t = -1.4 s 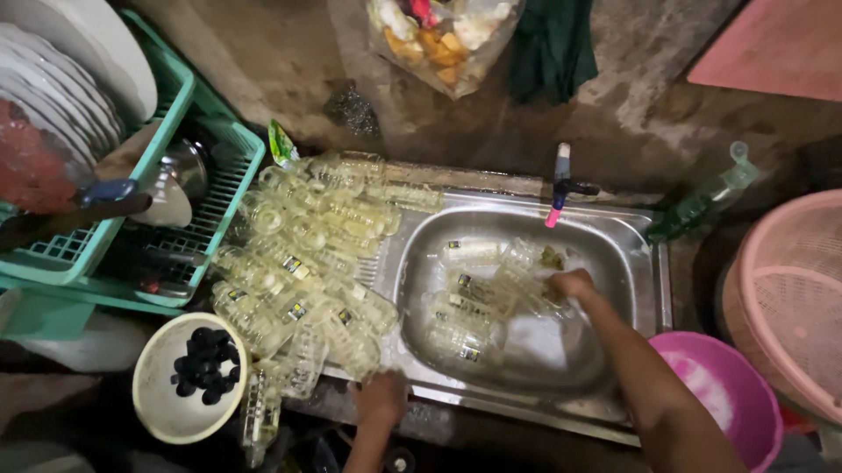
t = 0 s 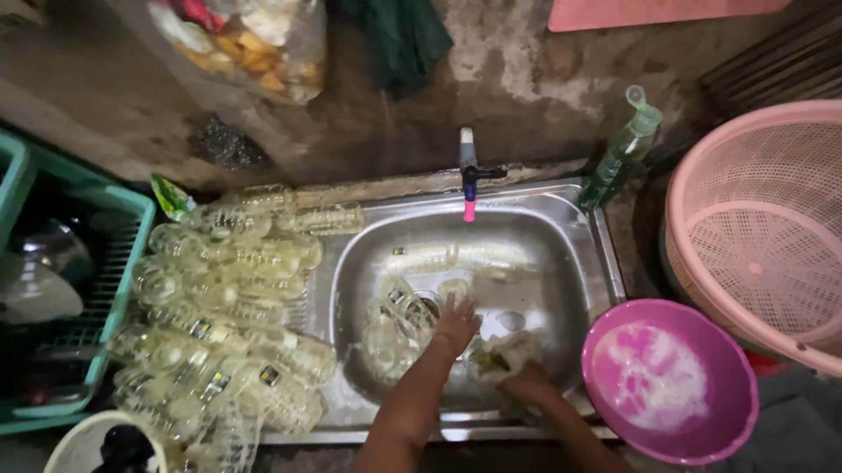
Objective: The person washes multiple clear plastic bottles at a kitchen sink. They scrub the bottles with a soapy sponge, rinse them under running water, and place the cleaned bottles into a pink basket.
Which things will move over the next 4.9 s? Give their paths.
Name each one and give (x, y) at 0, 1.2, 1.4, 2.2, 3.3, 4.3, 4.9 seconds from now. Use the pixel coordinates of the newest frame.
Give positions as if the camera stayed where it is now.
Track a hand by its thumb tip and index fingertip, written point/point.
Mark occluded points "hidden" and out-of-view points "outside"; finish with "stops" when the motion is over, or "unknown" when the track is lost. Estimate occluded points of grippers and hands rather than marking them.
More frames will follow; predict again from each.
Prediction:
soapy yellow-green sponge: (505, 357) (445, 303) (443, 256) (449, 227) (389, 330) (449, 240) (469, 306)
clear plastic bottle: (454, 310) (428, 270) (444, 305) (434, 310) (395, 284) (408, 297) (429, 350)
left hand: (474, 328)/(482, 314) (416, 286)/(405, 271) (425, 295)/(430, 278) (443, 351)/(429, 296) (386, 266)/(407, 259) (412, 333)/(374, 270) (440, 362)/(433, 298)
right hand: (485, 373)/(488, 363) (418, 312)/(433, 278) (410, 272)/(429, 242) (425, 246)/(427, 219) (381, 349)/(373, 326) (426, 252)/(438, 235) (459, 286)/(454, 274)

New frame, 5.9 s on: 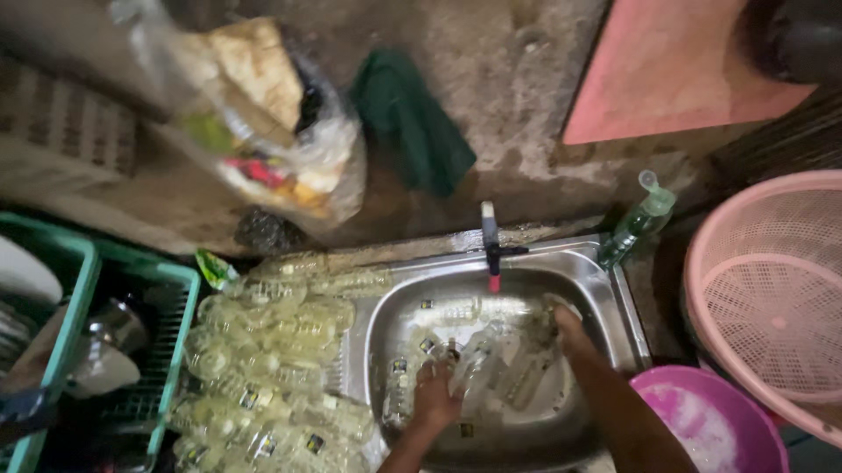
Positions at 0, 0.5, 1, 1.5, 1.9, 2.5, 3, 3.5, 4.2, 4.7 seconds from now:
soapy yellow-green sponge: (549, 319) (534, 307) (489, 345) (494, 336) (482, 295) (483, 313) (489, 293) (453, 446) (527, 330) (494, 361)
clear plastic bottle: (449, 313) (486, 335) (473, 334) (460, 361) (478, 377) (467, 411) (482, 390) (442, 356) (499, 383) (486, 393)
left hand: (461, 389)/(443, 361) (475, 381)/(461, 346) (472, 349)/(446, 320) (461, 399)/(444, 354) (446, 393)/(465, 368) outside/(482, 451) (467, 408)/(468, 355) (442, 384)/(449, 347) (517, 466)/(492, 390) (501, 427)/(472, 406)
right hand: (545, 294)/(533, 294) (520, 301)/(522, 306) (461, 354)/(468, 339) (469, 339)/(469, 322) (461, 310)/(457, 302) (465, 329)/(458, 307) (478, 296)/(468, 294) (418, 451)/(411, 430) (503, 323)/(493, 320) (493, 381)/(494, 363)

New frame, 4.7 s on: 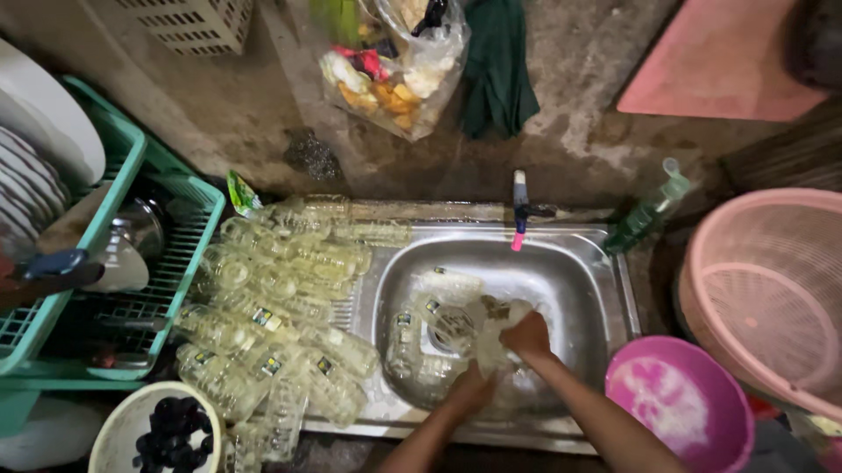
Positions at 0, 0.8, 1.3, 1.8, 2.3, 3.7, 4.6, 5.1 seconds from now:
soapy yellow-green sponge: (508, 315) (452, 286) (477, 270) (523, 254) (554, 232) (511, 273) (529, 343) (544, 262)
clear plastic bottle: (446, 322) (437, 314) (450, 278) (507, 301) (548, 331) (482, 336) (496, 291) (517, 341)
left hand: (506, 375)/(477, 358) (440, 351)/(441, 344) (448, 291)/(432, 283) (528, 332)/(464, 254) (520, 312)/(531, 308) (450, 280)/(473, 297) (480, 285)/(500, 284) (519, 358)/(492, 280)
right hand: (504, 333)/(507, 318) (458, 304)/(457, 290) (460, 292)/(459, 277) (504, 243)/(501, 234) (531, 245)/(520, 229) (470, 279)/(472, 267) (495, 328)/(501, 288) (518, 264)/(516, 251)

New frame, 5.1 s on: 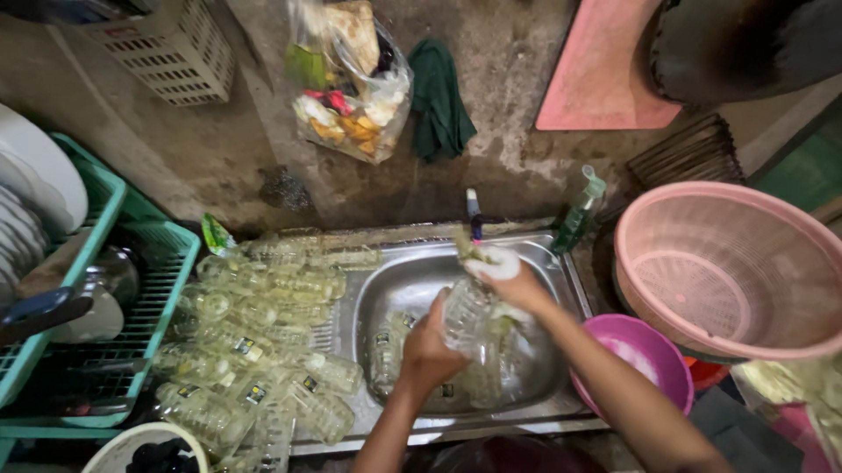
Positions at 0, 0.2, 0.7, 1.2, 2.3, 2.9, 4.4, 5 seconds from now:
soapy yellow-green sponge: (487, 260) (498, 259) (610, 326) (626, 378) (634, 380) stops
dark faucet handle: (489, 219) (489, 219) (489, 219) (489, 219) (487, 224) (488, 233) (476, 243) (476, 243)
left hand: (478, 347)/(448, 283) (478, 347)/(459, 304) (483, 360)/(468, 321) (474, 349)/(457, 321) (464, 336)/(436, 314) (474, 326)/(454, 305) (452, 273)/(467, 289) (412, 290)/(428, 295)
right hand: (469, 269)/(466, 259) (481, 263)/(477, 257) (582, 316)/(588, 318) (606, 397)/(615, 381) (499, 241)/(499, 240) (492, 255)/(492, 258) (447, 272)/(440, 280) (453, 276)/(449, 273)

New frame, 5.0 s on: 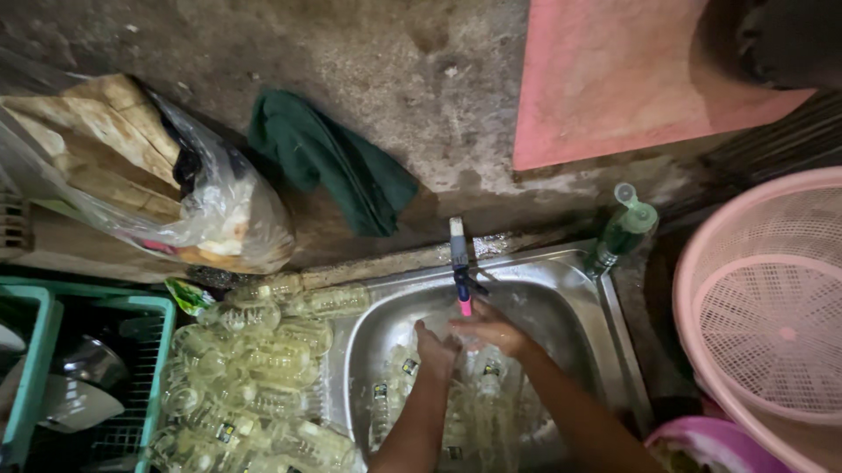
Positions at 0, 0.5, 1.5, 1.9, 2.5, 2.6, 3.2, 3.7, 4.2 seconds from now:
clear plastic bottle: (471, 349) (488, 328) (467, 354) (482, 365) (478, 327) (486, 330) (500, 347) (493, 346) (471, 347)
left hand: (420, 319)/(440, 320) (470, 294)/(488, 303) (481, 374)/(462, 328) (467, 333)/(467, 331) (448, 305)/(478, 305) (459, 298)/(481, 303) (485, 298)/(477, 303) (478, 293)/(487, 300) (455, 338)/(467, 333)
right hand: (456, 324)/(455, 310) (476, 342)/(503, 315) (466, 329)/(466, 316) (465, 328)/(465, 323) (465, 319)/(487, 299) (485, 326)/(506, 306) (502, 390)/(519, 335) (480, 328)/(477, 325) (455, 318)/(468, 300)

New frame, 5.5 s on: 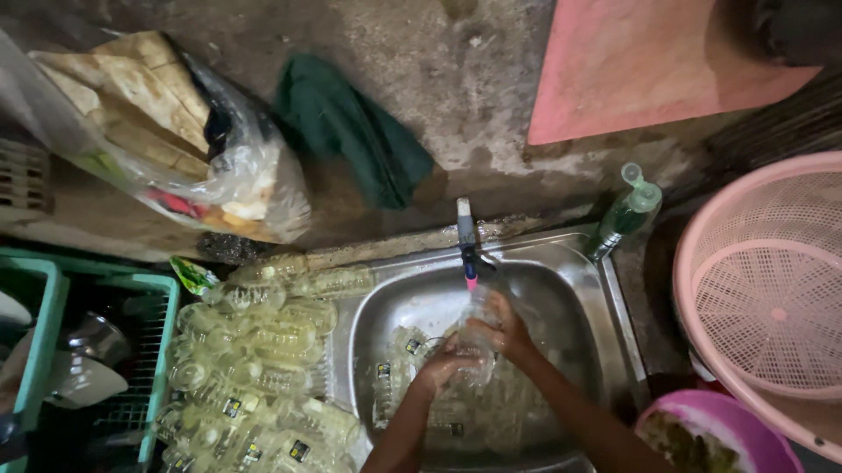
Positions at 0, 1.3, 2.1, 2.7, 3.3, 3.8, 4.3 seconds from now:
clear plastic bottle: (479, 335) (439, 336) (457, 338) (458, 331) (477, 329) (462, 322) (476, 305)
left hand: (481, 363)/(480, 334) (427, 366)/(396, 326) (471, 343)/(454, 321) (434, 298)/(455, 308) (458, 297)/(476, 297) (442, 300)/(467, 309) (456, 282)/(478, 288)
right hand: (474, 322)/(486, 291) (493, 304)/(482, 311) (472, 270)/(480, 257) (450, 304)/(464, 284) (473, 310)/(477, 291) (459, 301)/(458, 297) (476, 315)/(494, 280)

